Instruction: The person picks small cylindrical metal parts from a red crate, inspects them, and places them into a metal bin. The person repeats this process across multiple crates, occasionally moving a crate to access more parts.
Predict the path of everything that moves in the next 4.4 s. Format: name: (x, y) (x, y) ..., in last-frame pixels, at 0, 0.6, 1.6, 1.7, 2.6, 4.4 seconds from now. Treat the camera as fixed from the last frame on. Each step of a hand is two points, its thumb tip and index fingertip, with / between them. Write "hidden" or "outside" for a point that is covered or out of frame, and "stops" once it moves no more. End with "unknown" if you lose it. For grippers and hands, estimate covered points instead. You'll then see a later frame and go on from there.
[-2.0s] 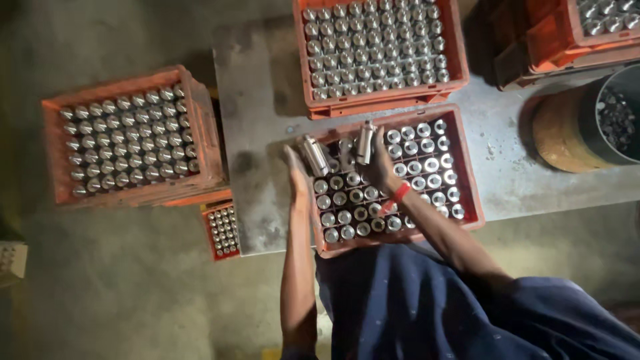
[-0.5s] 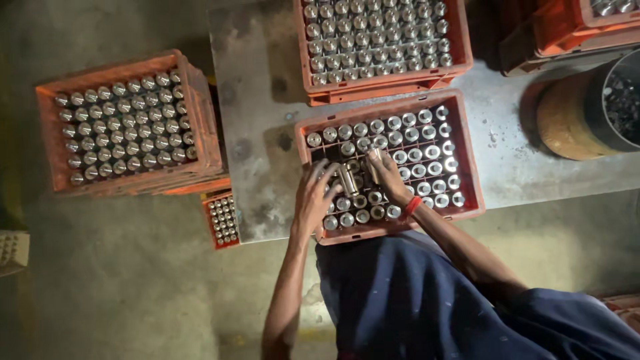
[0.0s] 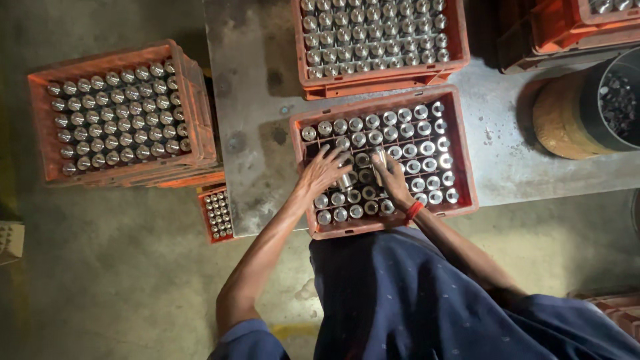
steel cylinder: (343, 178) (312, 147) stops
steel cylinder: (380, 163) (328, 145) stops
left hand: (336, 176)/(352, 162) (311, 170)/(308, 154) (323, 178)/(312, 164) (324, 183)/(318, 167) (322, 186)/(314, 181) (321, 192)/(315, 182)
right hand: (373, 155)/(368, 154) (339, 160)/(335, 146) (341, 175)/(346, 156) (345, 179)/(341, 159) (341, 188)/(342, 175) (304, 191)/(303, 187)

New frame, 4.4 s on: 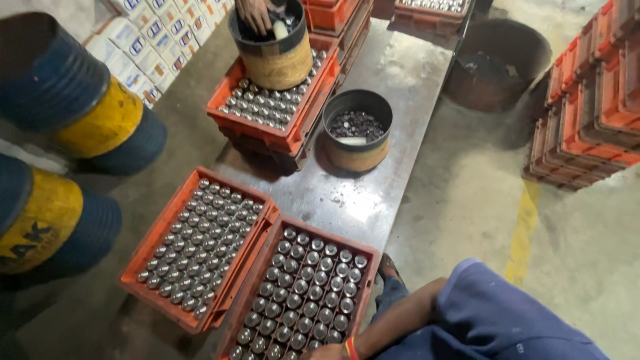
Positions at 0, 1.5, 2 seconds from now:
left hand: (317, 349)/(305, 348) (315, 359)/(310, 359) (262, 292)/(241, 297)
right hand: outside (321, 304)/(311, 299) (266, 295)/(257, 294)

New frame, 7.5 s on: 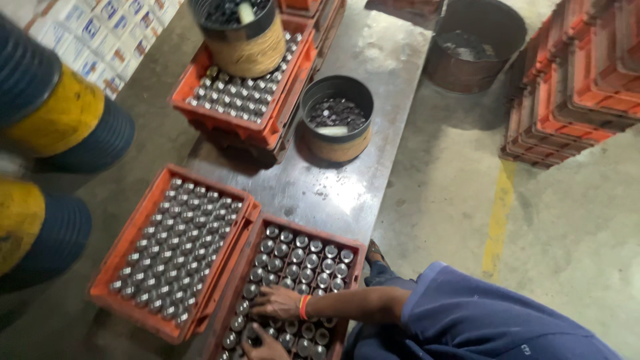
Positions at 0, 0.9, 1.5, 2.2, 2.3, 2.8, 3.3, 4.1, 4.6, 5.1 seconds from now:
steel cylinder: hidden hidden (292, 292) (277, 307) stops
left hand: (249, 319)/(242, 332) (277, 329)/(266, 320) (278, 330)/(270, 333) (304, 314)/(292, 320) (306, 319)/(292, 324) (317, 327)/(301, 324) (323, 328)/(311, 335) (346, 330)/(328, 334) (328, 339)/(320, 333) (302, 326)/(295, 323)
right hand: (256, 316)/(239, 312) (296, 296)/(276, 289) (292, 279)/(286, 271) (315, 309)/(302, 306) (318, 302)/(307, 296) (334, 298)/(312, 290) (331, 307)/(319, 302) (350, 320)/(333, 314) (337, 300)/(327, 288) (314, 283)/(309, 277)

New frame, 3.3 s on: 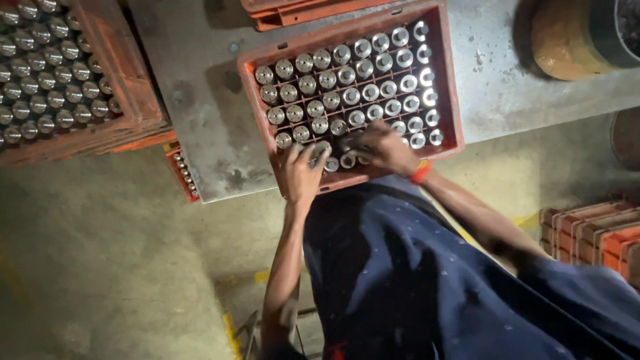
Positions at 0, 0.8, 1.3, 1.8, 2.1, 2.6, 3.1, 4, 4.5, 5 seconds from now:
steel cylinder: hidden hidden hidden hidden hidden (375, 46) (358, 49) stops
steel cylinder: hidden hidden hidden hidden hidden hidden hidden (338, 94) (342, 73) (342, 73)
steel cylinder: hidden hidden hidden hidden hidden hidden hidden (394, 85) (363, 70) (363, 70)
left hand: (327, 153)/(313, 145) (335, 172)/(320, 158) (327, 164)/(322, 153) (325, 135)/(324, 127) (347, 54)/(329, 41) (323, 55)/(308, 48) (336, 73)/(333, 52) (334, 81)/(332, 69) (351, 97)/(339, 90) (339, 102)/(341, 94)
right hand: (355, 150)/(352, 136) (349, 171)/(344, 154) (366, 153)/(365, 135) (368, 121)/(368, 111) (362, 53)/(361, 34) (378, 38)/(382, 25) (368, 70)/(367, 46) (391, 61)/(386, 52) (364, 102)/(363, 88) (388, 88)/(386, 83)

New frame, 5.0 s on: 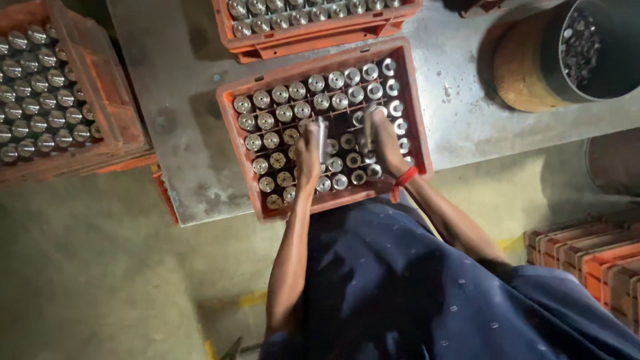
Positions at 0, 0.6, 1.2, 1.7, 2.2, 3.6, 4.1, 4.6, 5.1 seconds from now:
steel cylinder: (320, 140) (326, 123) (326, 123) (326, 123) (326, 123) (326, 123) hidden hidden hidden
steel cylinder: (370, 128) (342, 120) (342, 120) (342, 120) (342, 120) (342, 120) hidden hidden hidden
steel cylinder: hidden hidden hidden hidden (382, 159) (353, 159) hidden hidden hidden
steel cylinder: hidden hidden hidden hidden hidden hidden hidden (408, 63) (369, 70)
left hand: (318, 128)/(320, 120) (335, 145)/(321, 136) (328, 160)/(316, 152) (334, 171)/(329, 160) (322, 163)/(319, 154) (347, 194)/(342, 179) (354, 77)/(342, 67) (332, 59)/(331, 60) (347, 95)/(343, 77)
right hand: (364, 116)/(364, 110) (350, 149)/(346, 139) (356, 163)/(356, 143) (373, 166)/(365, 148) (391, 153)/(391, 139) (369, 188)/(364, 171) (369, 82)/(368, 66) (406, 44)/(406, 34) (375, 96)/(374, 78)

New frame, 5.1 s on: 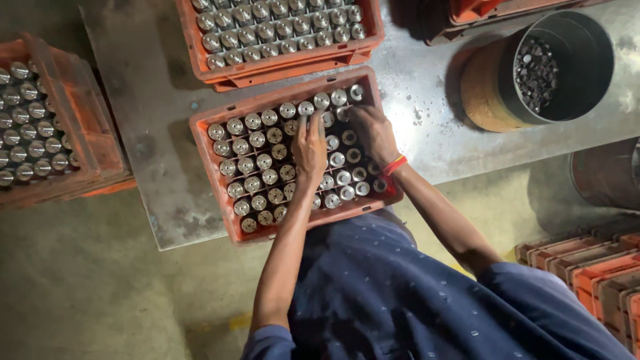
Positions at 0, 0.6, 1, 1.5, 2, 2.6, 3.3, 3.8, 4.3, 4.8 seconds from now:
steel cylinder: hidden (317, 131) (325, 118) stops
steel cylinder: hidden (379, 118) (343, 113) stops
steel cylinder: hidden hidden hidden (379, 135) (350, 135) stops
steel cylinder: hidden hidden hidden hidden hidden (332, 161) (321, 169) (332, 156) hidden hidden
steel cylinder: hidden hidden hidden hidden hidden (387, 150) (370, 167) (354, 154) stops
steel cylinder: hidden hidden hidden hidden hidden hidden hidden hidden (388, 171) (359, 171)
left hand: (324, 118)/(319, 102) (311, 117)/(316, 116) (332, 139)/(325, 125) (328, 134)/(313, 129) (335, 155)/(331, 142) (328, 149)/(321, 142) (332, 170)/(325, 162) (342, 181)/(331, 171) (323, 170)/(328, 165) (342, 199)/(347, 184)
right hand: (350, 119)/(348, 103) (376, 106)/(371, 102) (354, 138)/(353, 122) (383, 121)/(383, 115) (361, 157)/(358, 141) (396, 137)/(385, 136) (362, 175)/(371, 158) (361, 184)/(355, 168) (396, 155)/(381, 160) (368, 198)/(364, 183)

